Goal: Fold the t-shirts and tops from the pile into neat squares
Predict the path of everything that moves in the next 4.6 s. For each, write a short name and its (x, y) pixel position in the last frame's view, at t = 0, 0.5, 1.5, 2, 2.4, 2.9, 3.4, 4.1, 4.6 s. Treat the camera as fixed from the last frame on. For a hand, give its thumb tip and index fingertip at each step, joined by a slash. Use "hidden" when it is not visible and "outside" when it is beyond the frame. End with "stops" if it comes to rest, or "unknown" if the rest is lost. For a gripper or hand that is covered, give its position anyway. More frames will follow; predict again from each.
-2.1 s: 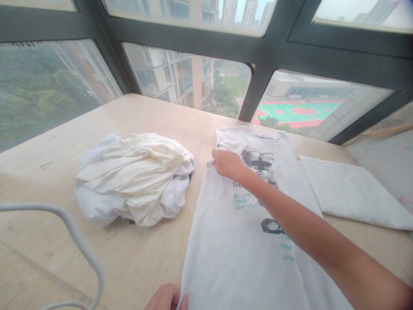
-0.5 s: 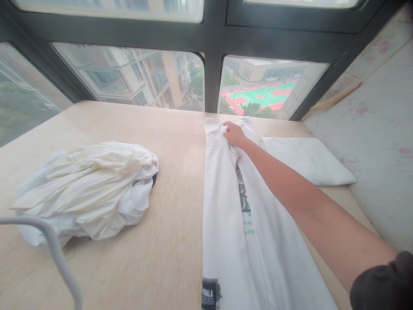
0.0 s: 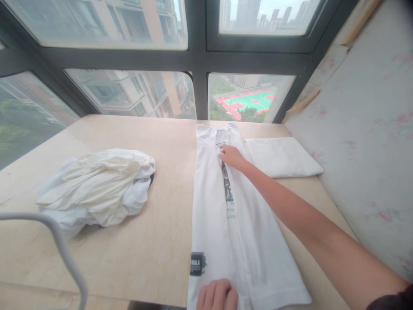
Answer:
white t-shirt with black and green print: (232, 220) (234, 220) (235, 216) (236, 218) (236, 218) (235, 226) (250, 260) (232, 207) (234, 205)
right hand: (221, 156)/(219, 150) (229, 164)/(224, 154) (266, 301)/(258, 300) outside outside/(268, 299) outside/(276, 308) outside (266, 180)/(264, 174) (288, 240)/(281, 230)

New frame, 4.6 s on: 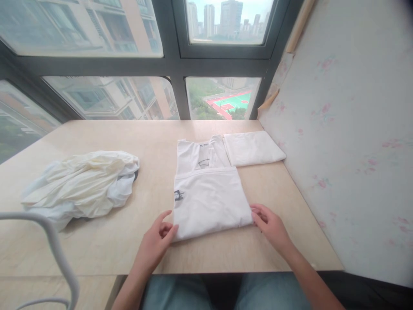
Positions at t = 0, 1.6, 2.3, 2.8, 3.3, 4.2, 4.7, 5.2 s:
white t-shirt with black and green print: (209, 191) (212, 224) (218, 250) (202, 204) (203, 198) (203, 195) (203, 206) (201, 210)
right hand: (253, 214)/(250, 209) (268, 254)/(261, 239) (291, 295)/(285, 293) (233, 163)/(232, 154) (232, 186)/(232, 176) (217, 184)/(224, 172) (220, 174)/(216, 169) (195, 174)/(197, 177)

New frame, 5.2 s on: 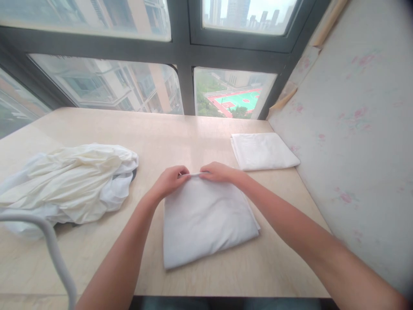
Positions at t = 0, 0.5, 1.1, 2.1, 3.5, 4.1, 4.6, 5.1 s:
white t-shirt with black and green print: (206, 217) (207, 216) (207, 215) (206, 228) (261, 148) (267, 151) stops
left hand: (190, 176)/(189, 179) (190, 177)/(188, 179) (190, 177)/(189, 180) (177, 228)/(177, 224) (241, 157)/(235, 148) (204, 190)/(200, 176) (178, 198)/(174, 185) unknown
right hand: (201, 176)/(203, 179) (232, 170)/(233, 173) (236, 172)/(234, 174) (240, 211)/(239, 214) (280, 153)/(280, 154) (265, 196)/(266, 184) (225, 217)/(223, 200) (224, 216)/(222, 200)

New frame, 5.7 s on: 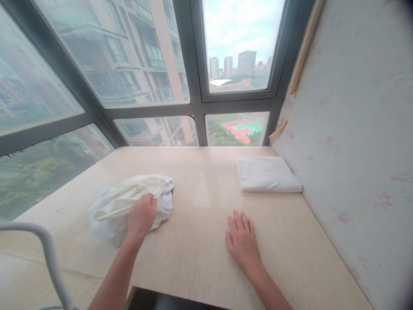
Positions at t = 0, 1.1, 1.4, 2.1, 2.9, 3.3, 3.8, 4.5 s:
cream Stay Active t-shirt: (131, 201) (199, 225) (207, 218) (204, 209) (210, 218) (206, 212) (210, 214) (211, 215)
left hand: (153, 200)/(153, 202) (187, 256)/(191, 249) (209, 255)/(206, 232) (212, 246)/(214, 230) (209, 258)/(214, 254) (203, 256)/(210, 252) (216, 252)/(215, 259) (219, 258)/(221, 259)
right hand: (229, 233)/(227, 218) (235, 232)/(230, 219) (253, 234)/(254, 220) (225, 263)/(228, 233) (257, 252)/(263, 231) (239, 265)/(229, 251) (253, 238)/(252, 234) (250, 239)/(247, 242)

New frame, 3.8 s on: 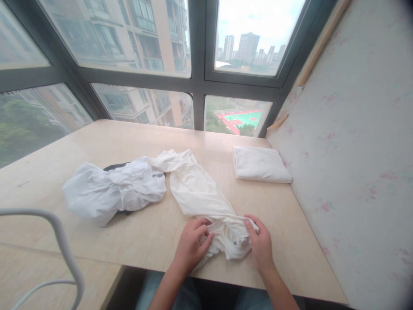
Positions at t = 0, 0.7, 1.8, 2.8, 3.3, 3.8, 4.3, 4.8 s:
cream Stay Active t-shirt: (202, 198) (202, 199) (205, 202) (212, 209) (208, 210) (210, 220) (202, 219) (207, 220)
left hand: (211, 234)/(209, 239) (213, 238)/(215, 239) (190, 233)/(191, 231) (223, 274)/(232, 268) (244, 250)/(263, 245) (192, 203)/(205, 197) (171, 237)/(176, 240) (176, 231)/(184, 236)
right hand: (246, 221)/(244, 218) (245, 223)/(240, 225) (230, 230)/(224, 224) (232, 266)/(225, 260) unknown

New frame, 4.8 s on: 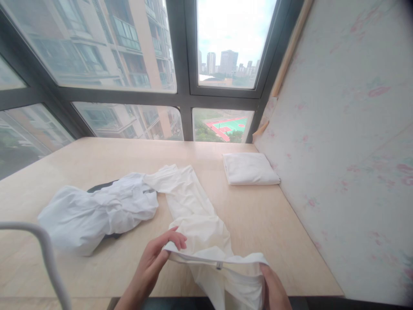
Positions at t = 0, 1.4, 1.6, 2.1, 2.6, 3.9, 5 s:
cream Stay Active t-shirt: (203, 232) (212, 172) (207, 151) (213, 175) (202, 212) (205, 227) (206, 226)
left hand: (171, 248)/(180, 253) (30, 128)/(53, 122) unknown
right hand: (261, 263)/(246, 264) (397, 107)/(374, 93) unknown

